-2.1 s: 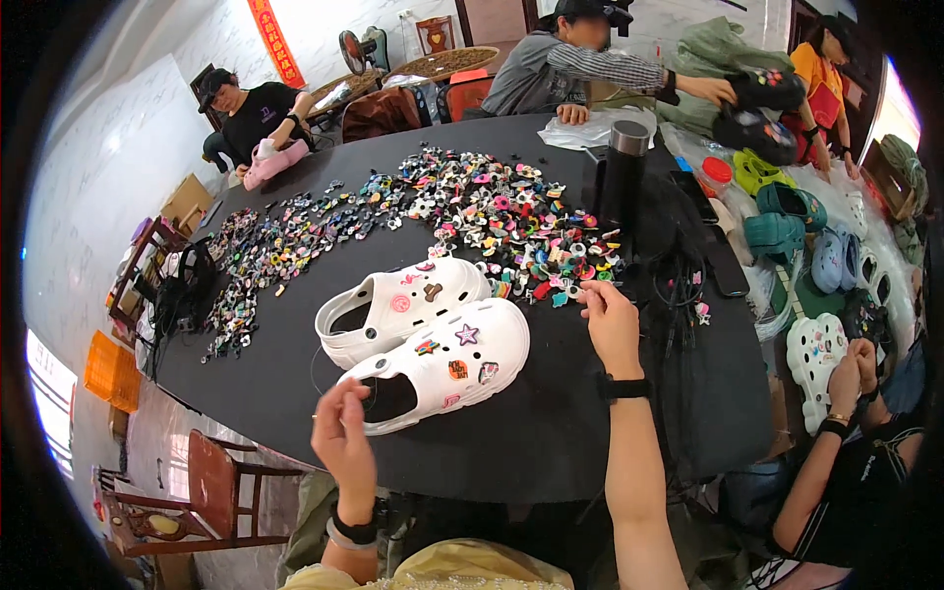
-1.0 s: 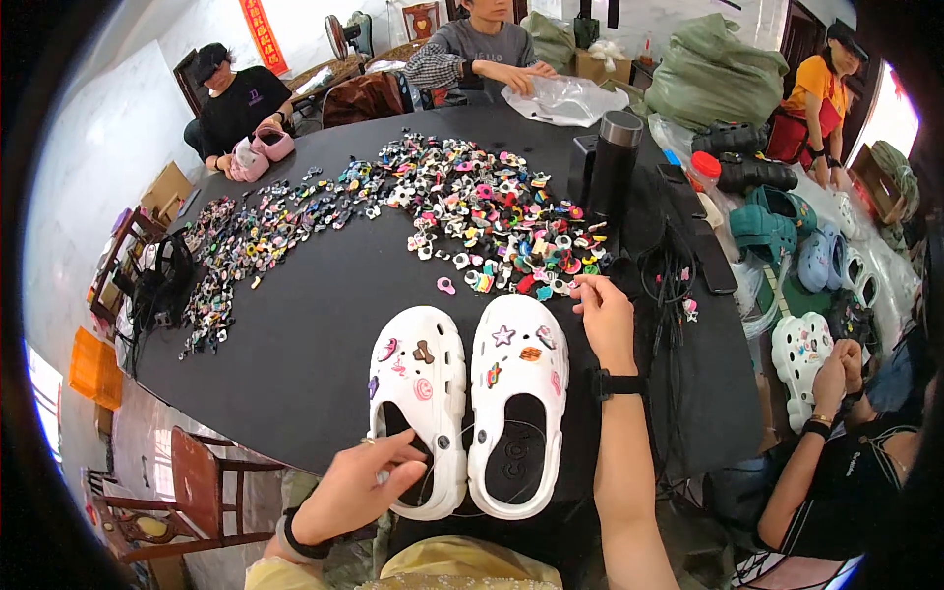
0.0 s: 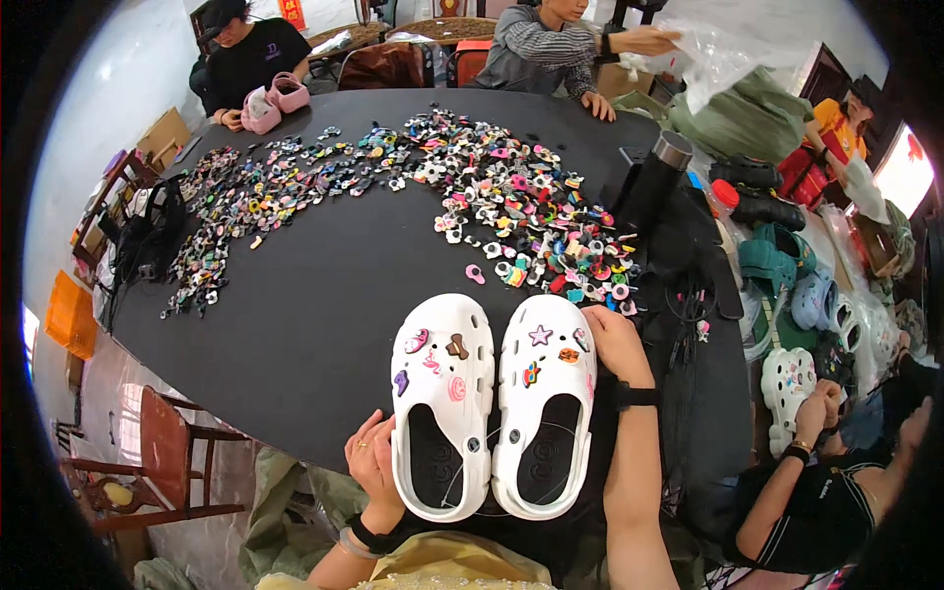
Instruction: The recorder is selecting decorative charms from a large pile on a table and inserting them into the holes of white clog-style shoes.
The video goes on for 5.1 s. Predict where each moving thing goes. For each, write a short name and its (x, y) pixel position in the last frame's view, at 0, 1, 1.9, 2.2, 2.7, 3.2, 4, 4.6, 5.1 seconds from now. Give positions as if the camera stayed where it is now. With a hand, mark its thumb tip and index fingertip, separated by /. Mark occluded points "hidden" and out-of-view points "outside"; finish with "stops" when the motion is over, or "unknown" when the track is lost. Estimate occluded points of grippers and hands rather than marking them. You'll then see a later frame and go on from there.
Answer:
pair of white clogs with star and bone charms: (494, 398) (523, 405) (875, 256) (863, 299) (877, 242) hidden hidden hidden hidden
left hand: (384, 438)/(397, 423) (404, 437)/(401, 405) (434, 415)/(425, 392) (429, 415)/(419, 393) (435, 414)/(423, 388) (436, 422)/(432, 404) (362, 507)/(338, 508) (333, 513)/(341, 520) (339, 518)/(335, 522)
right hand: (587, 313)/(584, 314) (454, 465)/(534, 426) (870, 288)/(872, 278) (798, 274)/(794, 262) (487, 387)/(448, 375) (457, 303)/(446, 294) (469, 302)/(453, 297) (477, 304)/(460, 298) (485, 305)/(470, 302)

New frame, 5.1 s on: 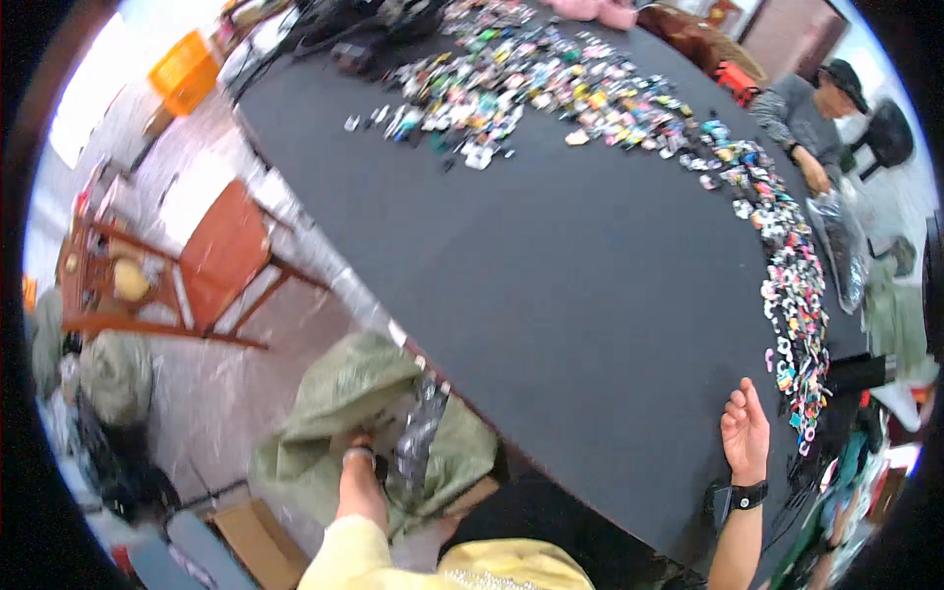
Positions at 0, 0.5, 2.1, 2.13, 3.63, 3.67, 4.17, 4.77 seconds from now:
white clog with red and yellow charms: hidden hidden (761, 390) (758, 386) (732, 362) (730, 361) (732, 371) (732, 371)
white clog with pink letter charm: hidden hidden (697, 470) (693, 468) (674, 434) (674, 432) (667, 437) (667, 437)
clear plastic bag with barcode: hidden hidden (728, 454) (725, 452) (702, 429) (700, 427) (693, 435) (709, 447)
left hand: (377, 427)/(368, 427) (381, 411)/(374, 409) (670, 561)/(687, 537) (660, 559)/(679, 535) (508, 371)/(506, 363) (509, 369)/(507, 362) (605, 542)/(604, 536) (653, 584)/(645, 585)
right hand: (758, 391)/(749, 379) (748, 395)/(739, 384) (771, 398)/(751, 377) (771, 401)/(752, 378) (774, 468)/(761, 474) (769, 468)/(756, 475) (778, 458)/(749, 470) outside

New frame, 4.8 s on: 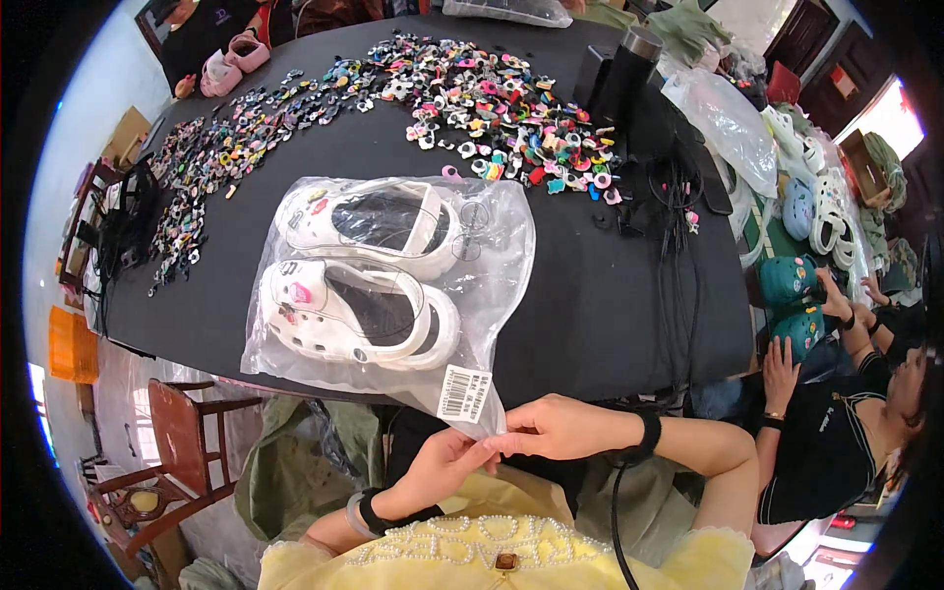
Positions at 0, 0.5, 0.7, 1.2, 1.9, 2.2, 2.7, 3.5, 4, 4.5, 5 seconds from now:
white clog with red and yellow charms: (369, 224) (369, 224) (369, 224) (369, 224) (357, 216) (362, 231) (390, 312) (483, 204) (483, 214) stops
white clog with pink letter charm: (357, 313) (357, 313) (357, 313) (357, 313) (329, 314) (347, 334) (384, 429) (406, 273) (412, 219) (412, 219) (413, 260)
clear plastic bag with barcode: (395, 292) (396, 296) (378, 289) (357, 293) (272, 295) (318, 286) (316, 330) (197, 293) (463, 383) (805, 164) (842, 206)
left hand: (493, 443)/(503, 447) (479, 461)/(478, 459) (473, 454)/(471, 459) (492, 451)/(489, 456) (253, 322)/(237, 307) (249, 317)/(276, 305) (233, 318)/(250, 309) (184, 379)/(176, 375) (399, 398)/(399, 364) (407, 372)/(425, 351) (431, 354)/(357, 304)
right hand: (495, 448)/(508, 453) (551, 207)/(554, 231) (550, 187)/(549, 210) (537, 299)/(515, 283) (381, 285)/(376, 231) (404, 307)/(392, 289) (474, 394)/(467, 389) (438, 240)/(451, 240) (433, 364)/(402, 291) (810, 228)/(811, 216) (670, 191)/(650, 184)

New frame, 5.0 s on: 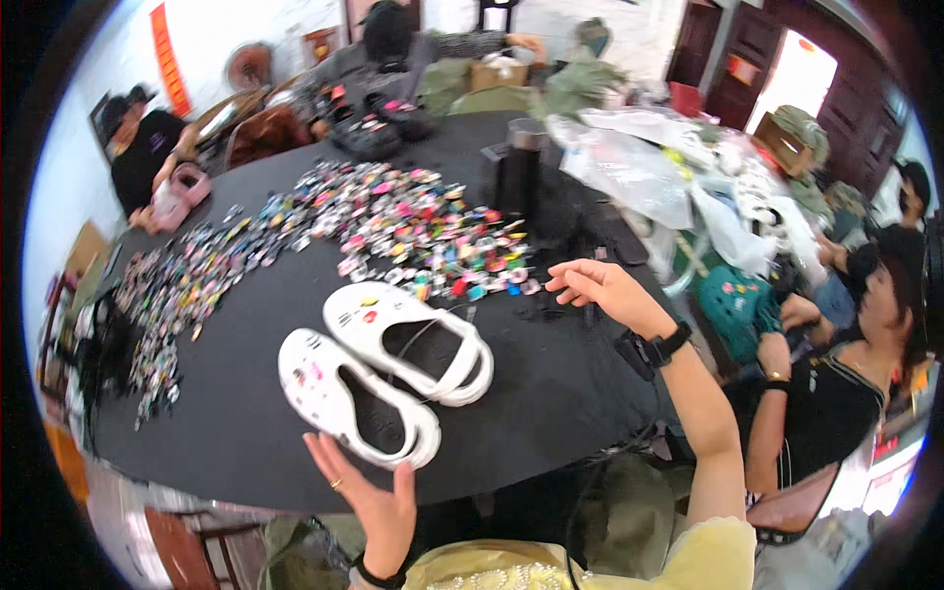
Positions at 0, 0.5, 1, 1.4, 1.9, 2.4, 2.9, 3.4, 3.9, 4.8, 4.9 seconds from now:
white clog with red and yellow charms: (407, 341) (393, 371) (373, 445) (369, 441) (390, 443) (391, 418) (384, 421) stops
white clog with pink letter charm: (357, 398) (334, 407) (327, 381) stops
left hand: (395, 468)/(322, 438) (376, 461)/(316, 429) (248, 404)/(249, 372) (379, 498)/(360, 460) (401, 444)/(388, 422) (395, 432)/(385, 420) stops
right hand: (568, 274)/(551, 272) (424, 365)/(428, 339) (434, 495)/(420, 476) (427, 379)/(414, 344) (401, 409)/(394, 381) (485, 304)/(477, 287) (493, 281)/(488, 273) (515, 295)/(502, 278) (516, 296)/(514, 286) stops

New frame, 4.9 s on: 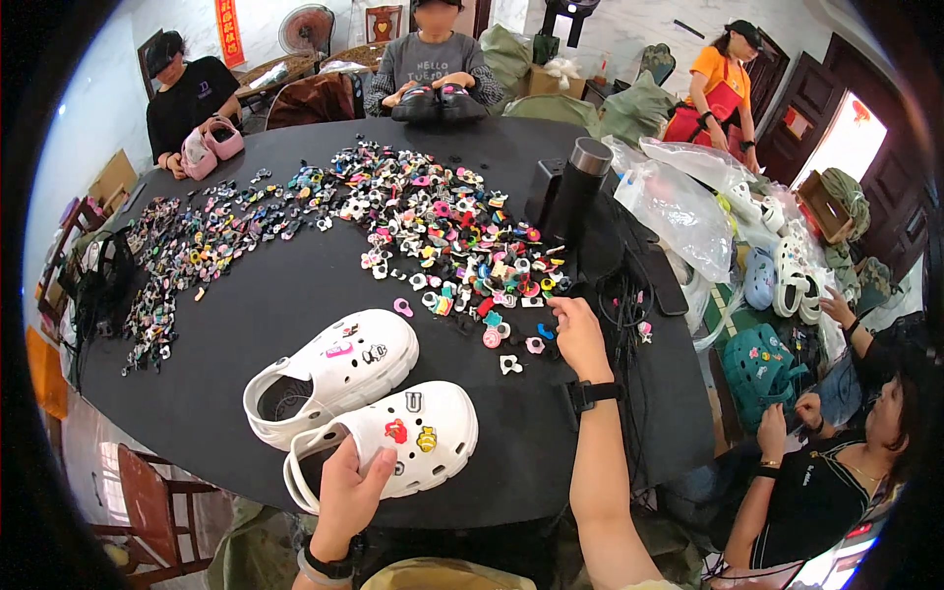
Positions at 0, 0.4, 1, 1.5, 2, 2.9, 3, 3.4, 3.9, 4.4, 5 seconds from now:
right hand: (554, 319)/(548, 305) (543, 326)/(545, 317) (539, 309)/(537, 299) (480, 300)/(478, 295) (471, 302)/(452, 288) (528, 304)/(511, 289) (531, 306)/(514, 302) (536, 298)/(534, 289) (499, 315)/(492, 291) (487, 302)/(489, 298) (526, 285)/(522, 282)

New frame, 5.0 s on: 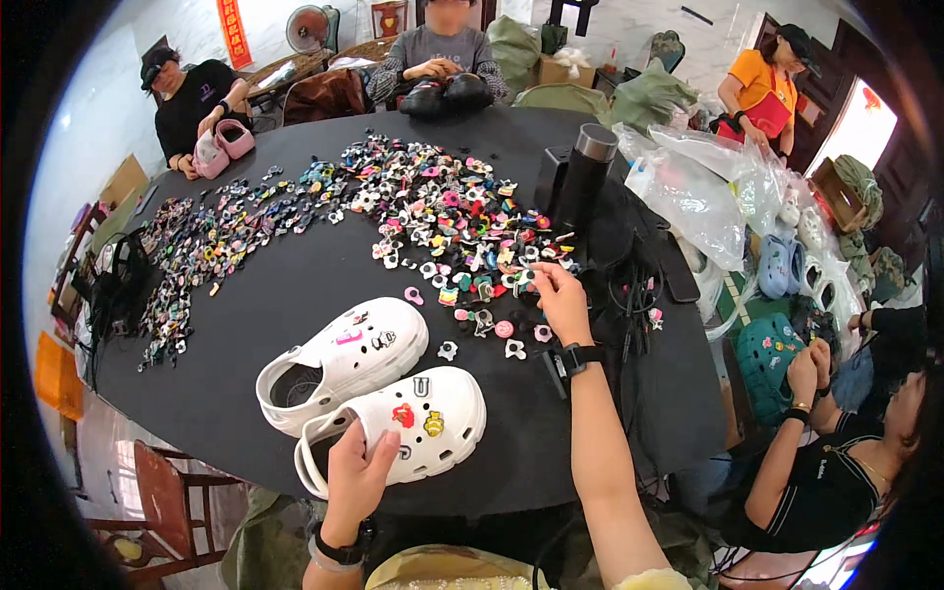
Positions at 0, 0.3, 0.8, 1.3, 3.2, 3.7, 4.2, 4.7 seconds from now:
white clog with red and yellow charms: (394, 429) (394, 429) (392, 434) (389, 432) (371, 441) (362, 437) (368, 442) (368, 446)
small pink shoe charm: hidden hidden (527, 270) (431, 353) (391, 442) (397, 436) (391, 449) (378, 452)
left hand: (395, 434)/(393, 419) (396, 434)/(393, 417) (402, 436)/(398, 420) (395, 432)/(396, 414) (402, 471)/(402, 441) (408, 493)/(400, 478) (282, 366)/(295, 337) (291, 342)/(311, 350)
right hand: (538, 273)/(534, 270) (535, 275)/(527, 270) (535, 269)/(526, 266) (444, 338)/(430, 339) (406, 445)/(397, 436) (411, 439)/(394, 428) (403, 446)/(393, 440) (391, 450)/(385, 445)

